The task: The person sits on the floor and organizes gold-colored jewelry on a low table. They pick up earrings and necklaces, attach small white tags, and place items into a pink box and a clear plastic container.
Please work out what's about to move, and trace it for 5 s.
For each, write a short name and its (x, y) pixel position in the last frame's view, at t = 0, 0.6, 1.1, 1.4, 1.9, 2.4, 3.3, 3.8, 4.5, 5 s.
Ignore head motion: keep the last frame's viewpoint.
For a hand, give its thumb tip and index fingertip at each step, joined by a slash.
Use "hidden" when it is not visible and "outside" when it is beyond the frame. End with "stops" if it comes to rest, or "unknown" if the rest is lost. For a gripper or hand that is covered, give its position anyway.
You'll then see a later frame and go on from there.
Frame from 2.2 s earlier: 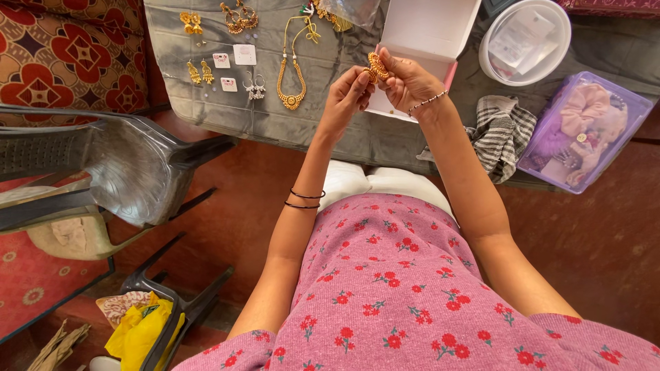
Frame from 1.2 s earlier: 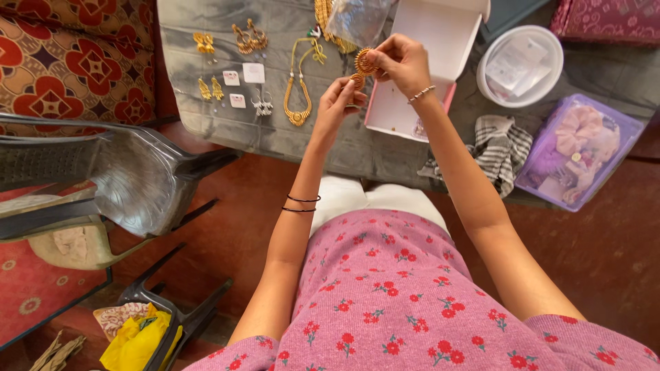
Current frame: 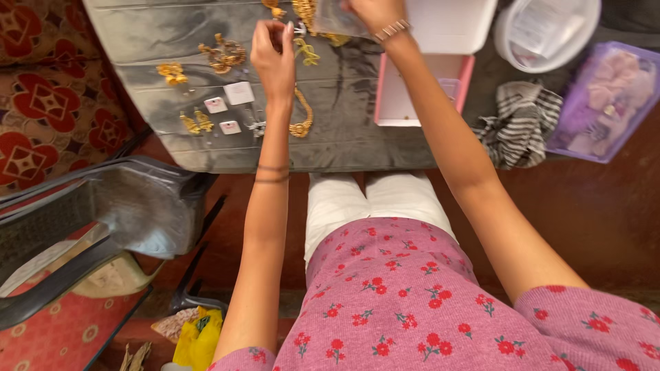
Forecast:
pink and white cardboard box: (433, 57) (433, 57) (433, 57) (433, 57) (433, 57) (433, 57) (468, 100) (616, 214) stops
small clear hinged plastic case: (448, 91) (448, 91) (448, 91) (448, 91) (448, 91) (445, 97) (444, 87) (437, 118) (478, 136) (449, 130)
tiny gold stud piece: (405, 117) (405, 117) (413, 103) (418, 94) (415, 115) hidden hidden hidden hidden hidden
left hand: (294, 28)/(286, 34) (403, 100)/(412, 89) (391, 126)/(394, 118) (399, 122)/(398, 113) (414, 120)/(415, 109) (347, 72)/(345, 71) (379, 107)/(373, 99) (419, 117)/(427, 99) (465, 147)/(442, 98) (451, 124)/(427, 104)
right hand: (349, 6)/(352, 5) (442, 89)/(444, 71) (423, 110)/(420, 109) (417, 93)/(415, 92) (414, 107)/(412, 109) (443, 89)/(448, 72) (450, 89)/(453, 69) (442, 116)/(436, 81) (502, 169)/(505, 154) (489, 131)/(488, 120)

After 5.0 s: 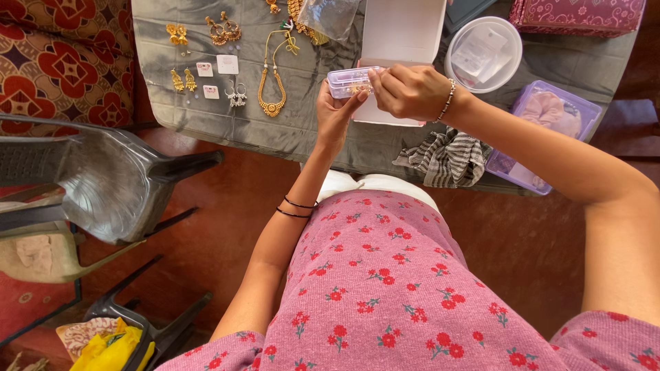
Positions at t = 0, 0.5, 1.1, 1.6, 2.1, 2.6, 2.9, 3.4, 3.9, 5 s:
small clear hinged plastic case: (353, 82) (339, 78) (321, 77) (336, 83) (342, 76) (347, 78) (349, 83) (301, 79) (262, 96) (243, 67)
gold dangling pendant with white beads: hidden hidden hidden hidden hidden hidden (364, 70) (368, 100) (300, 54) (284, 16)
left hand: (364, 93)/(350, 78) (353, 87)/(337, 76) (341, 87)/(326, 72) (343, 114)/(329, 76) (340, 110)/(317, 50) (342, 109)/(337, 61) (344, 113)/(338, 66) (305, 109)/(285, 72) (264, 122)/(248, 90) (246, 92)/(230, 61)
right hand: (380, 85)/(375, 69) (348, 93)/(338, 80) (327, 83)/(322, 74) (327, 43)/(322, 30) (345, 95)/(327, 76) (347, 97)/(351, 87) (363, 79)/(356, 58) (372, 96)/(370, 88) (297, 36)/(303, 40) (288, 12)/(287, 7)

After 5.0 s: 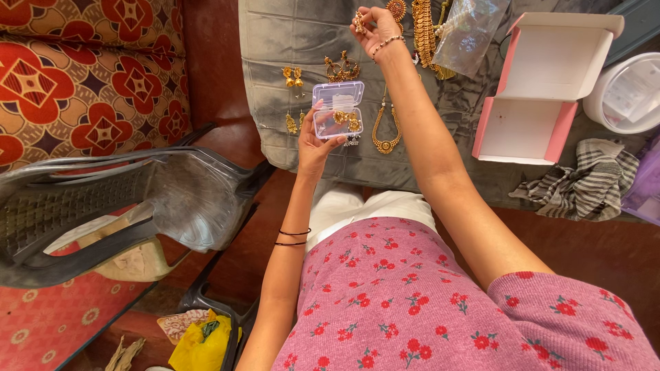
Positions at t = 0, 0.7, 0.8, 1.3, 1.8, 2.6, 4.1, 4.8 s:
small clear hinged plastic case: (337, 110) (344, 109) (345, 110) (345, 116) (357, 112) (416, 133) (323, 133) (316, 126)
gold dangling pendant with white beads: (359, 23) (368, 48) (372, 52) (374, 45) stops
gold jhumka earring: hidden hidden hidden hidden hidden (425, 147) (393, 129) (377, 103)
left hand: (343, 140)/(320, 103) (348, 139)/(327, 100) (349, 140)/(327, 102) (349, 145)/(328, 108) (358, 143)/(340, 103) (414, 163)/(400, 121) (333, 161)/(306, 128) (326, 155)/(299, 122)
right hand: (365, 18)/(362, 9) (372, 37)/(370, 27) (370, 49)/(370, 38) (376, 22)/(372, 19) (400, 25)/(403, 25) (431, 143)/(433, 140) (395, 131)/(394, 126) (377, 94)/(376, 87)

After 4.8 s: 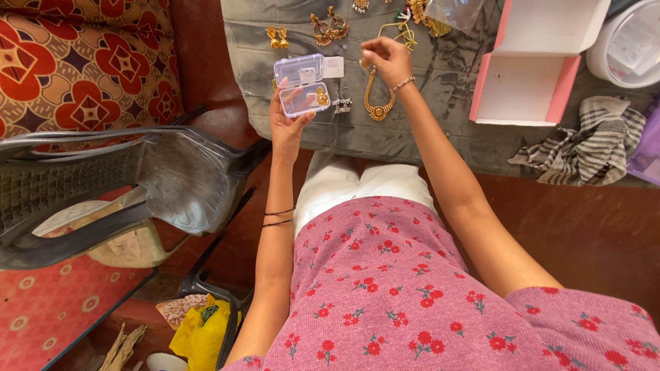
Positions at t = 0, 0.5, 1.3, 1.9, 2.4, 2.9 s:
small clear hinged plastic case: (302, 86) (298, 91) (304, 58) (306, 63) (285, 66) (287, 77)
gold jhumka earring: (365, 63) (296, 18) outside stops
gold jhumka earring: (322, 97) (316, 101) (316, 65) (320, 41) (322, 23) (310, 9)
left hand: (313, 116)/(285, 82) (307, 120)/(280, 89) (315, 85)/(287, 55) (318, 87)/(293, 61) (302, 91)/(271, 68) (302, 100)/(272, 78)
right hand: (365, 54)/(365, 47) (297, 7)/(299, 2) (313, 62)/(320, 58) (316, 59)/(320, 56) (328, 19)/(338, 17) outside

